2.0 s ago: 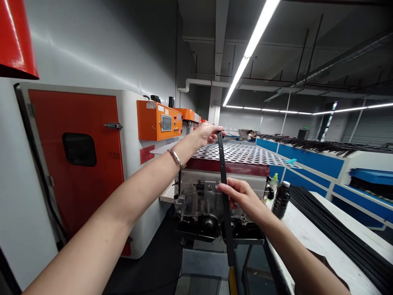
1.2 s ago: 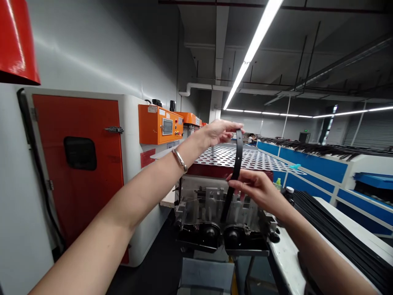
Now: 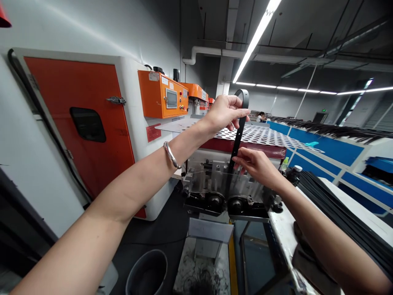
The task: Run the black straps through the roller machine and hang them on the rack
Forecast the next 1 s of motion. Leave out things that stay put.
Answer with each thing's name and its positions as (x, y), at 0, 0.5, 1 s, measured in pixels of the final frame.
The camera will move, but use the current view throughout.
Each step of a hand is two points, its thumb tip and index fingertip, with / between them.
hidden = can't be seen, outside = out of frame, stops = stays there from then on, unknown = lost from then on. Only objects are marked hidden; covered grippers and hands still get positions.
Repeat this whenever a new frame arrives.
black strap: (244, 105) (238, 140) (233, 145)
left hand: (252, 112)/(247, 112) (241, 145)/(234, 149) (204, 248)/(205, 247)
right hand: (233, 159)/(238, 165) (237, 225)/(241, 235) (224, 225)/(224, 223)

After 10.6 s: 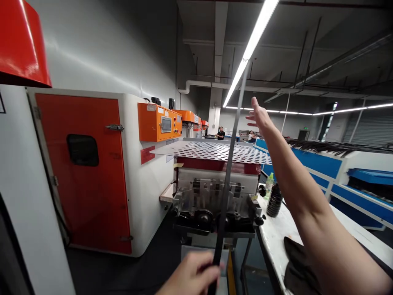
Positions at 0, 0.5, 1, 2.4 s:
black strap: hidden (220, 175) (222, 136) (220, 164)
right hand: (255, 99)/(246, 105) (215, 209)/(218, 214) (214, 168)/(219, 171) (225, 240)/(229, 249)

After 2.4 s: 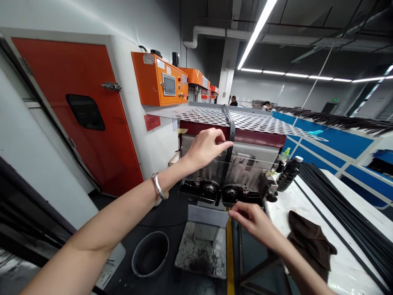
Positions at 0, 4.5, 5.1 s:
black strap: (232, 131) (210, 247) outside
right hand: (230, 211)/(233, 219) (212, 230)/(213, 232) outside/(96, 265)

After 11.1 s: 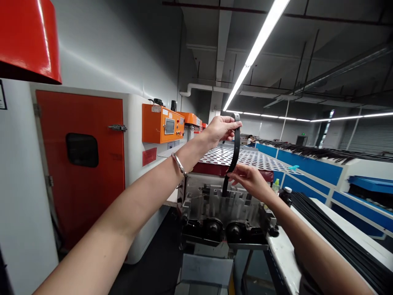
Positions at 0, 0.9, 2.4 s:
black strap: (237, 138) (234, 143) (233, 173)
left hand: (243, 124)/(240, 128) (239, 151)/(233, 153) outside
right hand: (228, 175)/(228, 178) (227, 180)/(228, 182) (224, 277)/(226, 280)

